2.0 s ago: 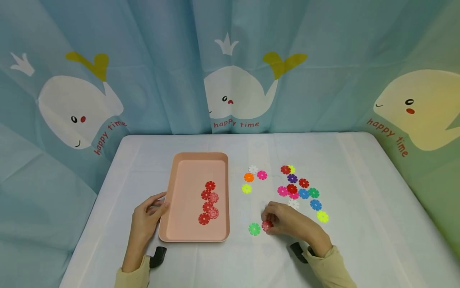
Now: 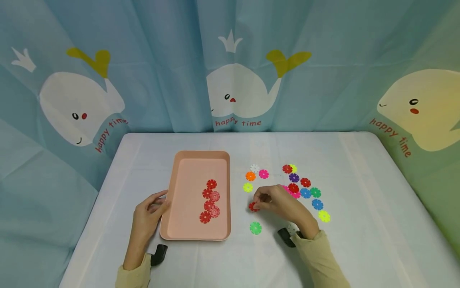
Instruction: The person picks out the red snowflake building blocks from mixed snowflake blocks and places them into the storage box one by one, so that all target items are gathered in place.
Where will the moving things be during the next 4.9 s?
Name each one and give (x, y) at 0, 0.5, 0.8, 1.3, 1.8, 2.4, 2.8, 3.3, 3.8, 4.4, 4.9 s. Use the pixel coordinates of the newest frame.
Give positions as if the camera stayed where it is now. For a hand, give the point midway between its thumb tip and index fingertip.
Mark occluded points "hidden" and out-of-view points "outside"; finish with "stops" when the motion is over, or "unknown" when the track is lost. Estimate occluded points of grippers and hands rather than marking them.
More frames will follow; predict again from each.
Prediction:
red snowflake block: (254, 206) (245, 197) (243, 191) (237, 184) (230, 180) (223, 177) (217, 175) (212, 174) (208, 176) stops
right hand: (264, 209) (255, 198) (253, 191) (247, 184) (239, 179) (232, 176) (228, 174) (223, 172) (219, 174) stops

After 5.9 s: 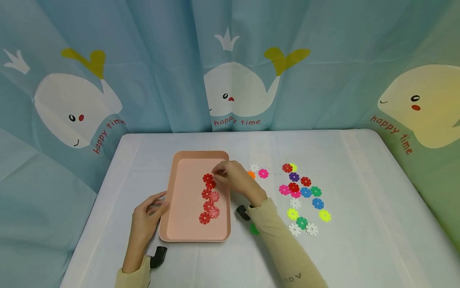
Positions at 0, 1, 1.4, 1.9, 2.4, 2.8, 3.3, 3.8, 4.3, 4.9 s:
right hand: (222, 176) (241, 174) (251, 175) (261, 178) (272, 180) (281, 181) (292, 184) (299, 186) (300, 188) (300, 190)

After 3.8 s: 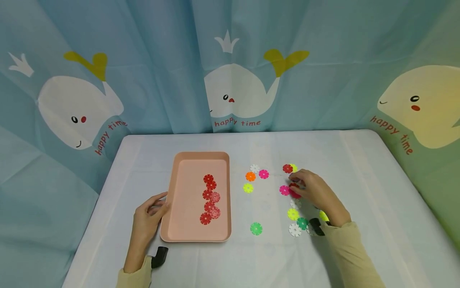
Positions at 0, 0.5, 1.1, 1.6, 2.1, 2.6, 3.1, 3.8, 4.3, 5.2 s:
red snowflake block: (294, 188) (294, 188) (295, 189) (290, 190) (280, 188) (267, 188) (257, 184) (242, 179) (234, 175) (220, 174)
right hand: (299, 187) (300, 189) (301, 190) (297, 191) (287, 188) (275, 188) (266, 184) (250, 178) (242, 174) (228, 173)

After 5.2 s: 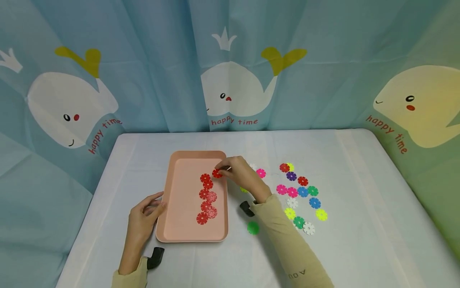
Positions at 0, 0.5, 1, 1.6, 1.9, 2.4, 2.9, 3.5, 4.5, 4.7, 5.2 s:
right hand: (225, 172) (221, 174) (219, 173) (218, 174) (218, 173) (217, 173) (221, 171) (235, 168) (263, 167) (267, 166) (277, 166)

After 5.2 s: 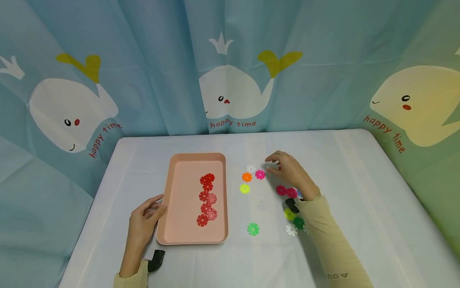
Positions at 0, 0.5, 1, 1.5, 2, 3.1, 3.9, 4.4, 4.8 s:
red snowflake block: (283, 168) (283, 168) (283, 168) (284, 168) (282, 170) (261, 171) (241, 173) (231, 175) (229, 175)
right hand: (276, 166) (284, 166) (288, 167) (288, 169) (288, 170) (266, 169) (247, 171) (236, 174) (233, 174)

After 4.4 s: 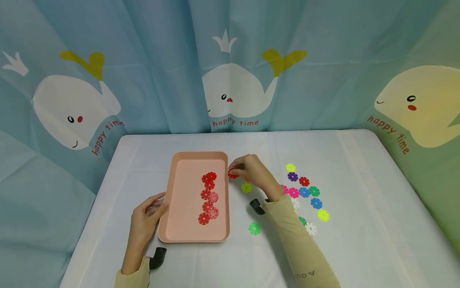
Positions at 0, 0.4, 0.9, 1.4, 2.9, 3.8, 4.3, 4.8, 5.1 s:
red snowflake block: (233, 174) (231, 174) (222, 176) (218, 178) (214, 182) stops
right hand: (238, 173) (235, 173) (227, 174) (222, 176) (218, 178) (217, 179) (221, 177) (228, 176) (236, 175)

